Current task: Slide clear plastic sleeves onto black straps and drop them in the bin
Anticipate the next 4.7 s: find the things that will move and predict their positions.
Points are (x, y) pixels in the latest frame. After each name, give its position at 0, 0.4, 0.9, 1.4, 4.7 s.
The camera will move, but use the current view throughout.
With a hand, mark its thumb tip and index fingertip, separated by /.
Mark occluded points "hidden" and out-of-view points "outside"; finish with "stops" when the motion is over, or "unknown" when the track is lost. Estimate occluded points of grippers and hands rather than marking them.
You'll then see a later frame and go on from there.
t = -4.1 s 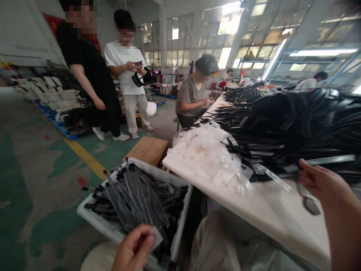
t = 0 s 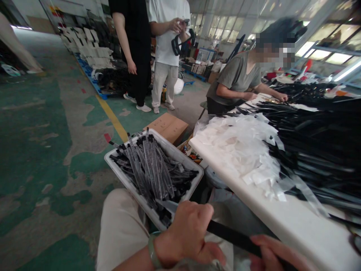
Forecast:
black strap: (230, 235) (217, 230) (220, 234) (233, 237) hidden
left hand: outside/(210, 226) outside/(214, 225) outside/(213, 222) outside/(231, 206) (200, 205)/(188, 208)

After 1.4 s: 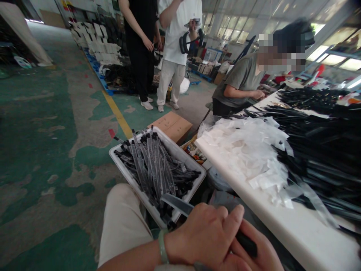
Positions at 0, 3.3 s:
left hand: outside/(238, 208) (208, 205)/(194, 207)
right hand: (222, 231)/(220, 224) outside

